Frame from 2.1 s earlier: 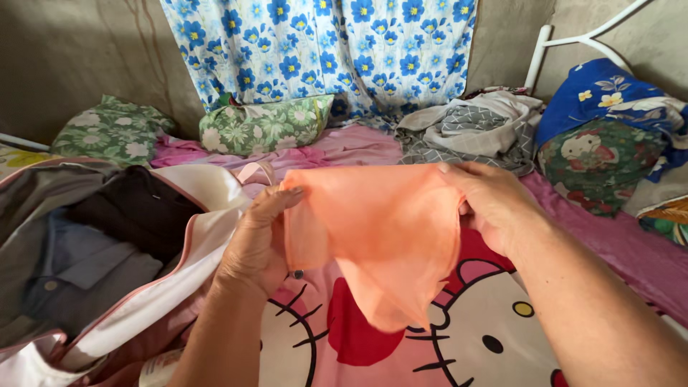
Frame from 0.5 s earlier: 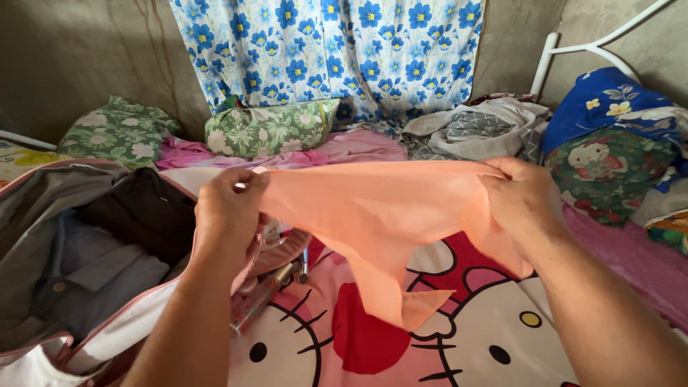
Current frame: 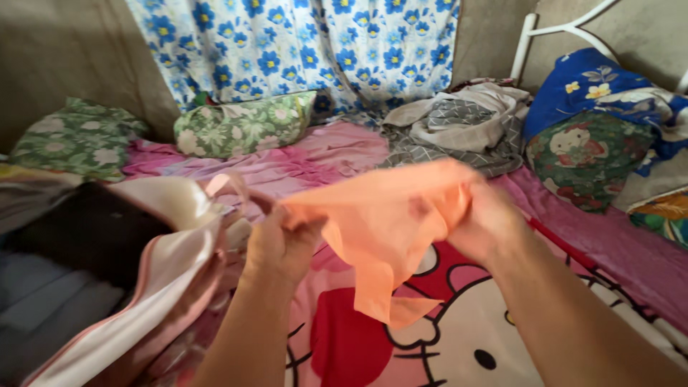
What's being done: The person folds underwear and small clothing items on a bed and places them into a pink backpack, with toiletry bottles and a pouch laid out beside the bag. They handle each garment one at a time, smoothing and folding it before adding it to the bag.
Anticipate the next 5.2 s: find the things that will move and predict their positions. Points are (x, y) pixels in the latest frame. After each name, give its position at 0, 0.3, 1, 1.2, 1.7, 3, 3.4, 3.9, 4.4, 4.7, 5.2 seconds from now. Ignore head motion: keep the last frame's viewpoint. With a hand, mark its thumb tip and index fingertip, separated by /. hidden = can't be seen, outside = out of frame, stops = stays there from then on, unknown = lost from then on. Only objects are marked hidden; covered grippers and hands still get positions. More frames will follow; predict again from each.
peach underwear: (382, 220) (392, 134) (361, 268) (355, 295) (356, 331) (320, 317) (314, 300) (321, 317) (315, 278) (343, 215) (342, 272)
left hand: (285, 197)/(288, 204) (279, 118)/(290, 110) (261, 303)/(265, 304) (264, 354)/(266, 359) outside outside (202, 345)/(217, 342) outside (221, 289)/(231, 291) (237, 210)/(245, 202) (211, 295)/(240, 295)
right hand: (450, 172)/(428, 169) (506, 80)/(469, 70) (476, 287)/(467, 286) (502, 293)/(496, 289) (480, 247)/(484, 251) (387, 317)/(402, 319) (405, 283)/(407, 287) (381, 331)/(393, 330) (416, 244)/(413, 232) (412, 186)/(408, 169) (431, 279)/(434, 277)

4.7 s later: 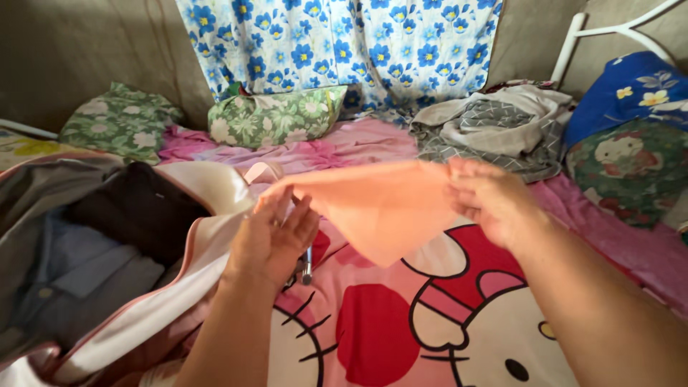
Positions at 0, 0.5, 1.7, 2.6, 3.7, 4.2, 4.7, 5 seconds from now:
peach underwear: (378, 206) (374, 264) (430, 320) (433, 306) (417, 298) (417, 295) (397, 295) (393, 302)
left hand: (273, 195)/(280, 187) (245, 278)/(272, 280) (415, 259)/(415, 243) (459, 350)/(458, 351) (398, 329)/(376, 326) (378, 329)/(354, 317) (351, 293)/(358, 301) (344, 308)/(366, 312)
right hand: (454, 180)/(449, 162) (466, 278)/(469, 277) outside (493, 345)/(496, 358) (413, 322)/(403, 298) (405, 364)/(399, 320) (406, 331)/(403, 324) (410, 298)/(394, 295)

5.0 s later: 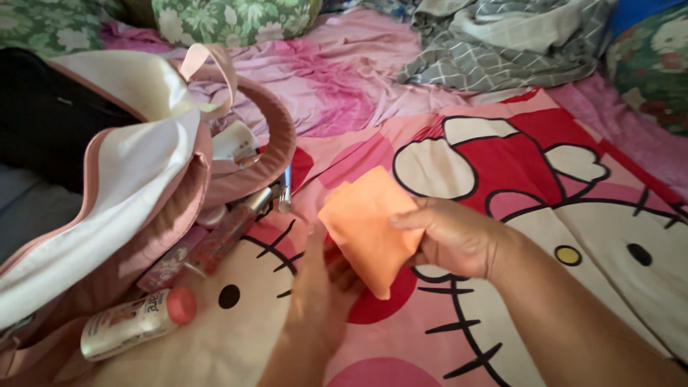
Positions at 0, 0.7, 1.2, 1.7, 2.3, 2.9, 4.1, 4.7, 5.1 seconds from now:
peach underwear: (371, 224) (359, 222) (306, 162) (149, 74) outside outside outside outside outside
pink and white backpack: (107, 177) (107, 177) (107, 177) (107, 177) outside outside outside outside outside
left hand: (312, 231)/(342, 234) (348, 225)/(347, 211) (321, 222)/(339, 215) outside outside outside outside outside (63, 243)/outside
right hand: (392, 218)/(374, 214) (372, 200)/(395, 172) (318, 176)/(304, 199) (165, 63)/(168, 50) outside/(7, 99) outside outside (97, 132)/(178, 120) outside/(27, 133)

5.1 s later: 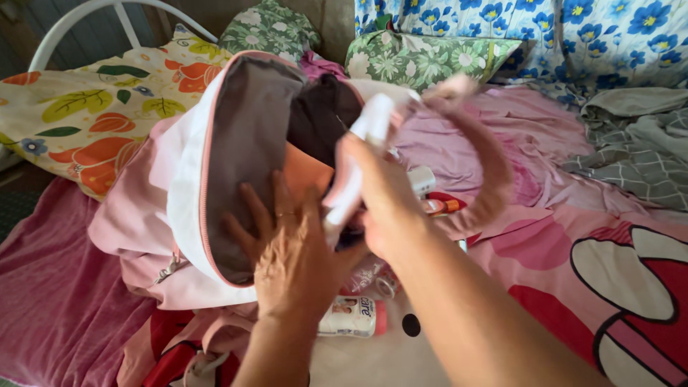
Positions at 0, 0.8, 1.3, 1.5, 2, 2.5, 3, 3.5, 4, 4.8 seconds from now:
pink and white backpack: (253, 183) (226, 138) (232, 135) (219, 136) (221, 147) (208, 150) (203, 156) (207, 183) (199, 184) (204, 165)
light pink underwear: hidden (385, 164) (385, 164) (385, 164) (385, 164) (385, 164) (385, 164) (385, 164) (385, 164) (399, 185)
pale yellow underwear: hidden (362, 152) (362, 152) (362, 152) (362, 152) (362, 152) (362, 152) (362, 152) (362, 152) (367, 171)
left hand: (366, 243)/(309, 182) (260, 139)/(242, 132) (253, 123)/(231, 118) (232, 119)/(206, 126) (232, 144)/(205, 150) (324, 156)/(342, 144) (317, 166)/(339, 141) (320, 164)/(319, 142) (318, 180)/(308, 185) (317, 176)/(307, 161)
right hand: (353, 145)/(352, 151) (373, 214)/(365, 200) (377, 203)/(374, 216) (391, 193)/(400, 194) (256, 151)/(316, 119) (262, 183)/(281, 150) (356, 211)/(356, 183) (358, 229)/(366, 172) (361, 221)/(346, 180) (380, 231)/(377, 216)

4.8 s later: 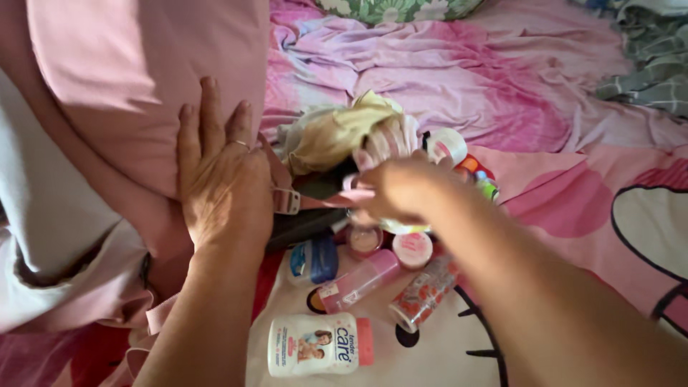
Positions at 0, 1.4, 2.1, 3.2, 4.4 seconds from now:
pink and white backpack: (118, 156) (132, 155) (135, 158) (174, 135) (224, 159)
black underwear: hidden (558, 210) (595, 235) stops
light pink underwear: (387, 142) (511, 172) (522, 201) stops
pale yellow underwear: (339, 131) (440, 163) (451, 189) stops
navy underwear: hidden (431, 250) (463, 249) stops
wet wipes pack: hidden (610, 260) (625, 276) (625, 276) (660, 330)
red floral spray bottle: (427, 290) (498, 349) (479, 343) stops
left hand: (265, 149)/(252, 131) (281, 154)/(275, 131) (295, 192)/(316, 186) (350, 157)/(234, 20) (482, 267)/(476, 198)
right hand: (367, 206)/(363, 186) (423, 235)/(444, 217) (352, 238)/(342, 192) (513, 177)/(498, 160) (612, 303)/(643, 245)

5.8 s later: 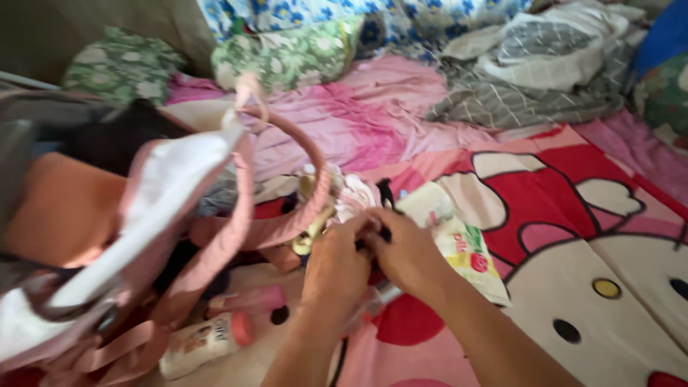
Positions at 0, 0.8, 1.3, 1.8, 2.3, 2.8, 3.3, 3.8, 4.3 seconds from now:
black underwear: (382, 210) (360, 240) (356, 235) (368, 229) (338, 275) (354, 296) stops
light pink underwear: (355, 196) (379, 187) (383, 152) (428, 138) (458, 195) (407, 203) (395, 178) (424, 216) (449, 200)
left hand: (366, 245)/(375, 218) (357, 234)/(348, 197) (316, 173)/(326, 162) (306, 148)/(316, 137) (249, 205)/(247, 172) (384, 178)/(378, 122) (330, 100)/(354, 121) (414, 85)/(429, 103) (473, 155)/(463, 111)
right hand: (369, 235)/(368, 221) (386, 200)/(393, 198) (426, 143)/(425, 142) (482, 109)/(469, 109) (515, 107)/(504, 95) (399, 136)/(375, 138) (487, 66)/(448, 96) (494, 92)/(475, 107) (535, 134)/(506, 123)

